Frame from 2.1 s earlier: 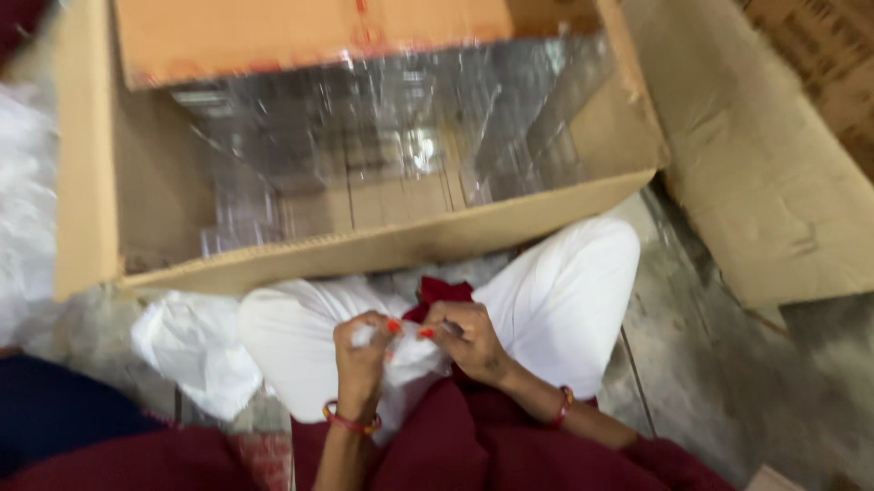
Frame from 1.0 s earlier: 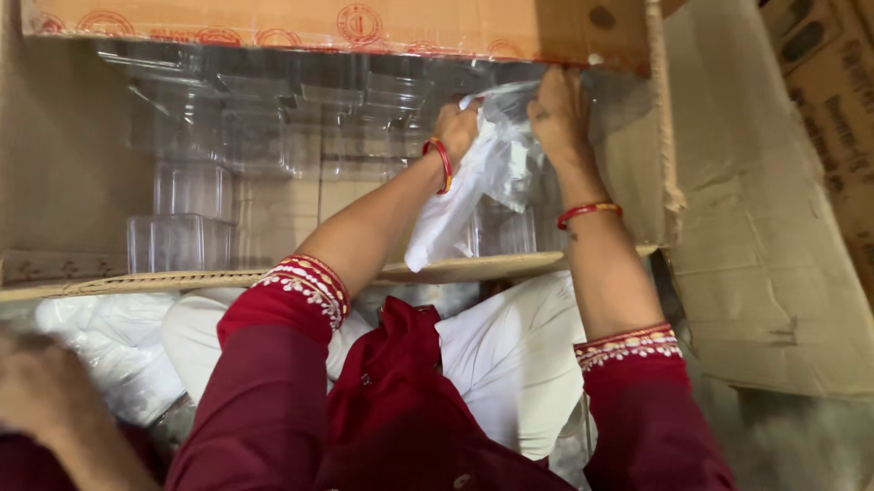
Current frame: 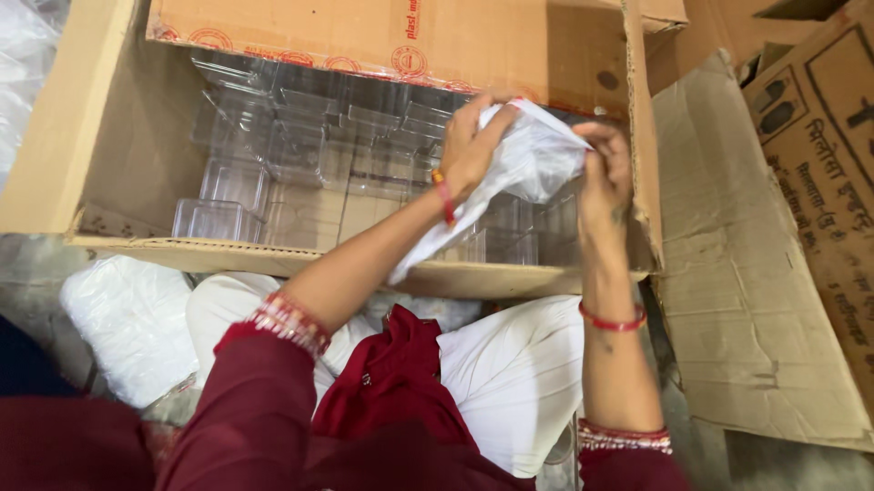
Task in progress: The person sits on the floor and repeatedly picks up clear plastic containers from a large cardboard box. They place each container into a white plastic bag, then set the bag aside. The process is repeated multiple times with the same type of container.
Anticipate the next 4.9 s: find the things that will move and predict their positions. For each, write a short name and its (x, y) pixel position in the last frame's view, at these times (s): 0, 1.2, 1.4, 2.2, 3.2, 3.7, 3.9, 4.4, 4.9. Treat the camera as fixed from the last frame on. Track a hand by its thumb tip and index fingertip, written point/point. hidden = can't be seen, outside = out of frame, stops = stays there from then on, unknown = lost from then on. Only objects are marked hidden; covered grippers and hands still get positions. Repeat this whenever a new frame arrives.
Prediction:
bunch of white plastic bags: (444, 229) (314, 458) (315, 463) (330, 473) (208, 397) (326, 399) (346, 409) (353, 427) (425, 230)
thin translucent plastic bag: (535, 153) (332, 381) (342, 389) (393, 409) (129, 307) hidden hidden hidden hidden
clear plastic container: (539, 164) (326, 371) (337, 379) (389, 426) (126, 301) hidden hidden hidden hidden
thin translucent plastic bag: hidden hidden hidden hidden hidden hidden hidden (395, 397) (492, 170)
left hand: (510, 108)/(516, 102) (271, 350)/(301, 321) (287, 346)/(318, 326) (341, 368)/(346, 381) (114, 323)/(92, 333) (347, 367)/(349, 353) (359, 363)/(358, 355) (343, 351)/(359, 344) (486, 140)/(479, 144)
right hand: (589, 148)/(581, 136) (373, 365)/(386, 331) (391, 351)/(404, 336) (443, 321)/(437, 328) (463, 333)/(464, 333) (346, 398)/(352, 349) (373, 375)/(373, 364) (455, 358)/(442, 348) (519, 150)/(512, 130)

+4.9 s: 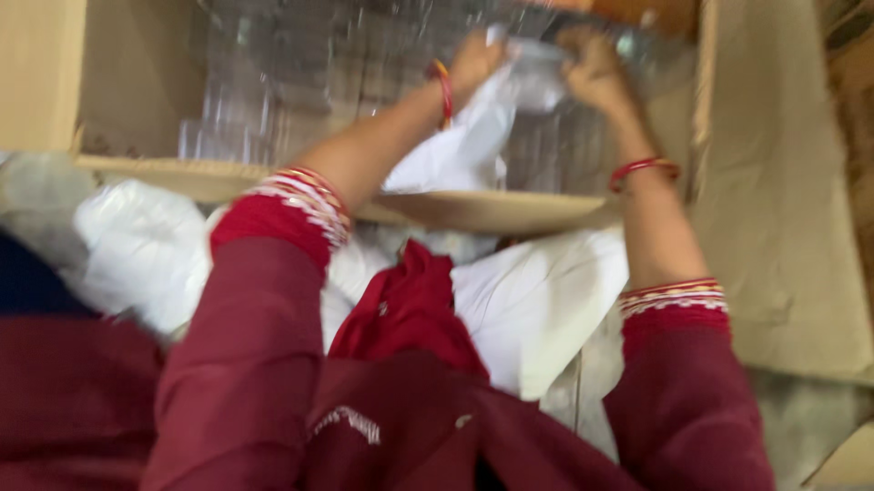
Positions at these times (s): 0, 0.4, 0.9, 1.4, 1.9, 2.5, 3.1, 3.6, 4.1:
bunch of white plastic bags: (451, 147) (481, 175) (493, 173) (490, 167) (475, 160) (311, 238) (69, 322) (380, 285) (385, 314)
thin translucent plastic bag: (526, 79) (539, 100) (544, 102) (549, 94) (542, 74) (360, 286) hidden hidden hidden
clear plastic container: hidden hidden hidden (555, 87) (546, 58) (366, 300) hidden hidden hidden
left hand: (523, 43)/(513, 50) (513, 78)/(506, 91) (522, 78)/(514, 91) (521, 58)/(514, 89) (501, 16)/(509, 53) (323, 195)/(330, 175) (82, 207)/(71, 186) (456, 308)/(474, 295) (466, 319)/(477, 300)
right hand: (558, 56)/(552, 31) (581, 53)/(578, 47) (582, 72)/(580, 61) (586, 63)/(571, 53) (577, 22)/(565, 23) (480, 209)/(466, 206) (500, 191)/(491, 186) (504, 130)/(497, 110) (518, 195)/(480, 162)

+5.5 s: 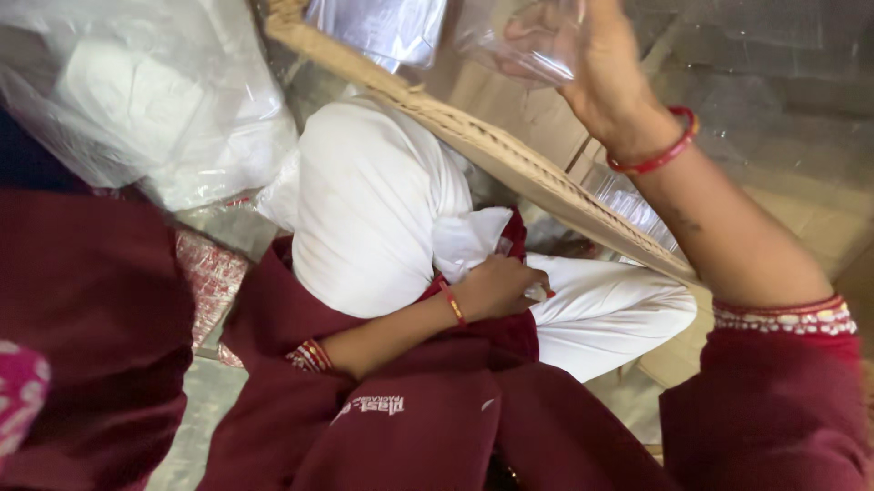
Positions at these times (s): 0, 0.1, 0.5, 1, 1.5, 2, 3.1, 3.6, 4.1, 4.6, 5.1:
bunch of white plastic bags: (471, 241) (474, 244) (471, 233) (469, 234) (466, 240) (470, 229) (465, 239) (455, 271) (453, 271) (446, 276) (447, 261)
clear plastic container: (522, 38) (503, 46) (452, 28) hidden hidden hidden hidden hidden hidden hidden hidden
stack of clear plastic containers: (376, 27) (376, 27) (376, 27) (376, 27) (376, 27) (376, 27) outside (373, 77) (369, 79) (450, 121) (564, 183)
left hand: (533, 305)/(546, 293) (538, 302)/(545, 293) (536, 296)/(538, 283) (528, 297)/(534, 286) (536, 304)/(541, 292) (534, 290)/(539, 280) (527, 305)/(530, 292) (529, 321)/(536, 307) (534, 314)/(541, 295) (535, 309)/(542, 281) (532, 296)/(544, 273)
right hand: outside/(527, 16) outside/(502, 43) (455, 17)/outside outside outside (565, 3)/(539, 1) (466, 7)/outside (408, 79)/(383, 57) (401, 90)/(375, 62) (476, 121)/(451, 92) (515, 134)/(491, 100)

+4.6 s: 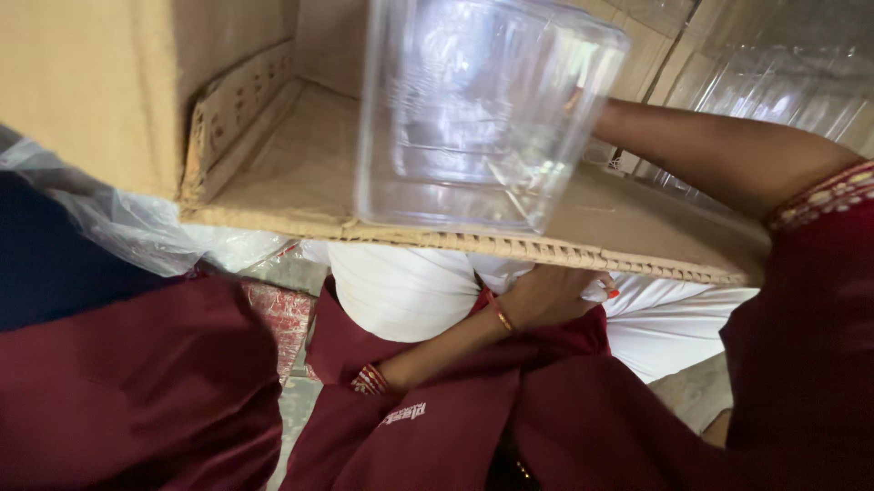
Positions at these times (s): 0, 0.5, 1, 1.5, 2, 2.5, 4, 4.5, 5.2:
bunch of white plastic bags: (503, 274) (501, 260) (499, 244) (498, 229) (438, 234) (566, 298) (537, 212) (559, 268) (486, 259)
stack of clear plastic containers: (481, 116) (623, 158) (631, 157) (600, 90) (667, 140) stops
thin translucent plastic bag: hidden hidden hidden hidden hidden hidden (626, 209) (597, 266) (616, 252)
left hand: (604, 299)/(610, 269) (602, 282)/(614, 256) (585, 286)/(593, 263) (576, 299)/(588, 256) (523, 242)/(553, 232) (624, 334)/(628, 282) (527, 207)/(523, 180) (526, 218)/(540, 187) (470, 236)/(467, 202)
right hand: (508, 112)/(478, 82) (557, 112)/(525, 78) (564, 119)/(535, 83) (618, 78)/(589, 30) outside (595, 252)/(608, 223) (629, 291)/(694, 271) (625, 296)/(653, 313) (669, 245)/(662, 227)

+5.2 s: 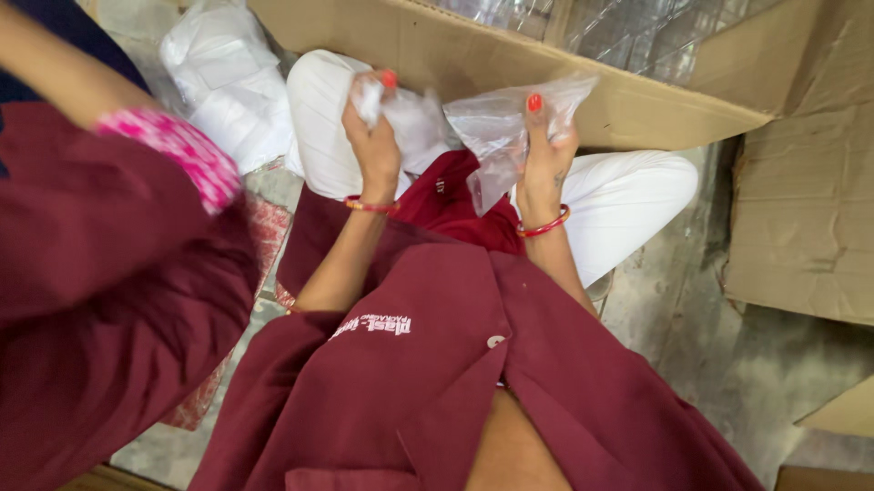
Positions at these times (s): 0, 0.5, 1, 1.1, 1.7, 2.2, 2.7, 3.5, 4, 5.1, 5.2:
bunch of white plastic bags: (403, 120) (460, 137) (436, 117) (436, 119) (440, 168) (395, 23) outside (322, 181) (305, 139) (427, 195) (430, 193)
thin translucent plastic bag: (508, 130) (523, 107) (492, 120) (491, 120) (491, 152) (482, 11) outside (399, 193) (350, 150) hidden hidden
clear plastic container: hidden hidden hidden hidden outside outside outside (396, 186) (356, 164) hidden hidden
left hand: (382, 83)/(380, 64) (478, 110)/(478, 99) (456, 93)/(440, 87) (461, 94)/(446, 86) (452, 122)/(461, 120) outside outside (327, 121)/(344, 119) (273, 91)/(279, 84) (420, 158)/(429, 126) (427, 155)/(430, 120)
right hand: (535, 104)/(537, 107) (523, 118)/(534, 99) (534, 105)/(537, 109) (535, 104)/(536, 112) (550, 108)/(550, 115) (550, 3)/outside outside (457, 135)/(449, 125) (479, 188)/(465, 184) (448, 213)/(457, 158) (439, 212)/(447, 172)

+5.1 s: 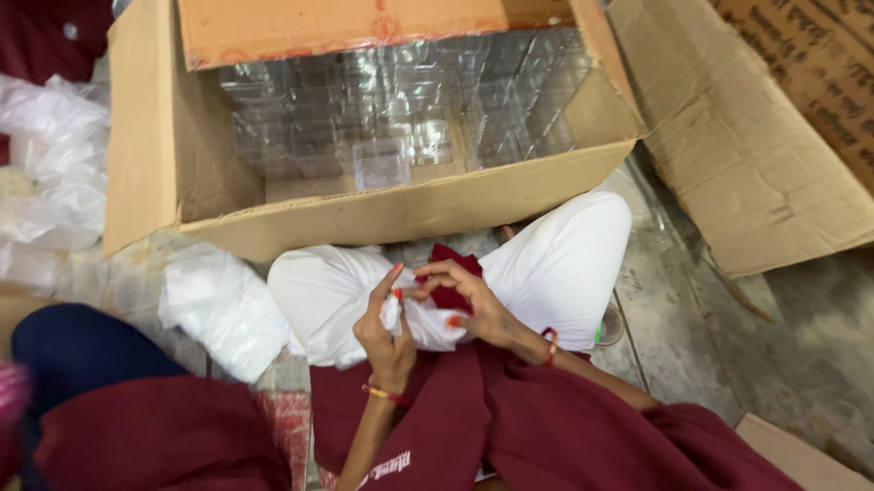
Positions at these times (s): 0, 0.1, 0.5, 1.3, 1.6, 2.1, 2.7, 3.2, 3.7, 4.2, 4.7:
bunch of white plastic bags: (417, 321) (419, 317) (418, 306) (449, 317) (386, 272) (278, 201) (331, 263) (317, 340) (270, 322) (389, 319) (420, 330)
thin translucent plastic bag: hidden hidden hidden (442, 290) (432, 221) (362, 168) (418, 262) (343, 327) hidden hidden hidden
clear plastic container: (381, 161) (381, 161) (381, 161) (381, 161) (381, 161) (379, 174) (406, 262) (345, 334) hidden hidden hidden
left hand: (398, 293)/(394, 265) (401, 289)/(392, 262) (424, 284)/(415, 276) (408, 270)/(425, 276) (370, 216)/(374, 215) (353, 151)/(356, 134) (374, 225)/(379, 212) (258, 314)/(275, 308) (241, 353)/(247, 331) (404, 289)/(403, 272) (410, 286)/(410, 276)
right hand: (441, 326)/(426, 279) (436, 329)/(427, 292) (441, 310)/(442, 267) (461, 266)/(463, 267) (488, 188)/(480, 168) (412, 159)/(399, 148) (453, 207)/(443, 186) (448, 286)/(433, 279) (431, 333)/(416, 325) (420, 321)/(408, 265) (431, 300)/(426, 287)

